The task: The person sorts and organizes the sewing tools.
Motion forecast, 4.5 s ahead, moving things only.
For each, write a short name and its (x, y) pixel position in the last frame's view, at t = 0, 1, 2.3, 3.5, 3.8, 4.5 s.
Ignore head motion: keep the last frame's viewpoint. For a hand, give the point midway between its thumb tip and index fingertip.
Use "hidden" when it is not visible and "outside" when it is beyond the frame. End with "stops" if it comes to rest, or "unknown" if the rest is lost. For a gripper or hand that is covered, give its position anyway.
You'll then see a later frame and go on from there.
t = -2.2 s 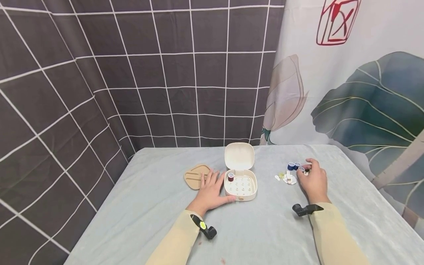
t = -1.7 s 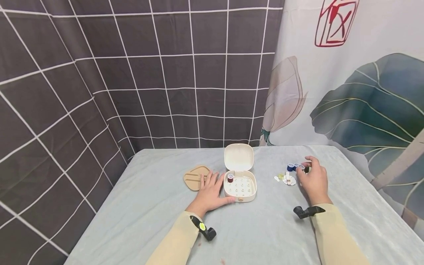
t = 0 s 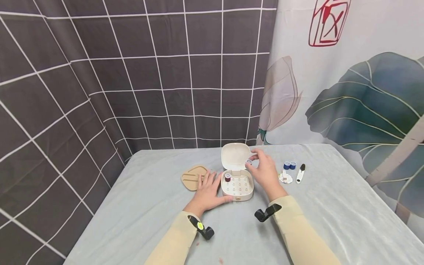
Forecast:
purple thread spool: (249, 163) (236, 171) (234, 176) stops
right hand: (252, 158) (238, 168) (236, 172) stops

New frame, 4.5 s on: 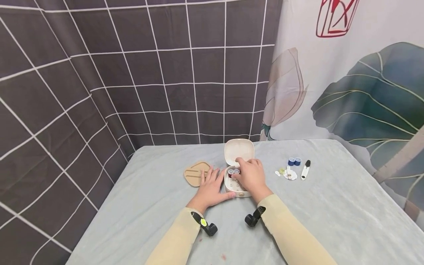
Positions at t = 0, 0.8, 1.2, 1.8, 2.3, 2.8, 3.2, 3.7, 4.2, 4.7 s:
blue thread spool: (297, 162) (297, 162) (298, 162) (298, 161) (298, 161) (298, 160) (300, 160) (293, 156) (277, 154) (261, 159)
right hand: (237, 168) (260, 153) (286, 151) (304, 154) (307, 157) (305, 157) (308, 156) (300, 153) (282, 150) (264, 156)

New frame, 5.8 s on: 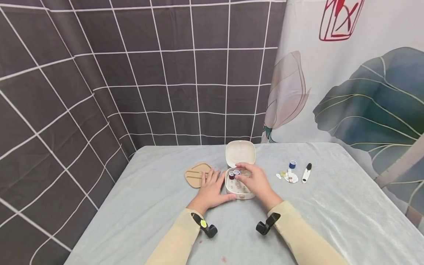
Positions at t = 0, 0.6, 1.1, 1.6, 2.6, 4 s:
right hand: (238, 172) (235, 176) (235, 177) stops

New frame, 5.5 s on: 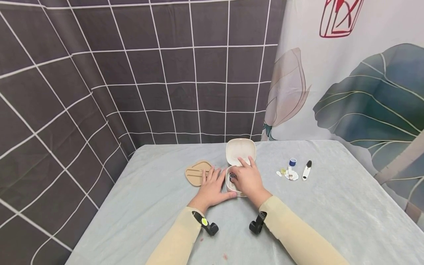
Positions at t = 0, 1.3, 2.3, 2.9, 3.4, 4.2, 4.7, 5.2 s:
right hand: (234, 176) (235, 176) (236, 170) (283, 148) (300, 154) (299, 157) (300, 156) (294, 151)

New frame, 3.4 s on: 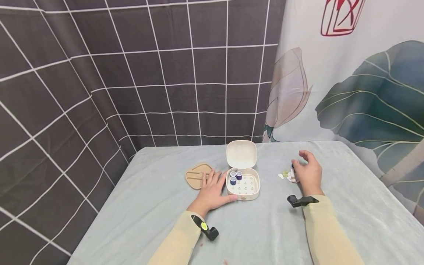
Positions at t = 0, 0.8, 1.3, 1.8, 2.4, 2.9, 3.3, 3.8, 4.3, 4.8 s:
blue thread spool: hidden (295, 162) (296, 161) (290, 157) (274, 151) (257, 160) (246, 167) (240, 173) (239, 176) (238, 178)
right hand: (303, 156) (302, 159) (302, 158) (296, 152) (279, 147) (260, 156) (249, 163) (242, 170) (241, 174) (241, 177)

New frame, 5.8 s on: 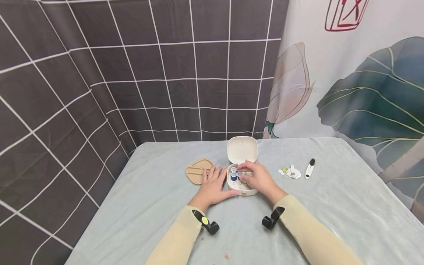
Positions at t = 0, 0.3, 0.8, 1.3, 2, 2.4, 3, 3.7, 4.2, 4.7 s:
right hand: (242, 174) (241, 174) (242, 173) (242, 174) (242, 174) (242, 175) (241, 175) (242, 173) (249, 165) (261, 168)

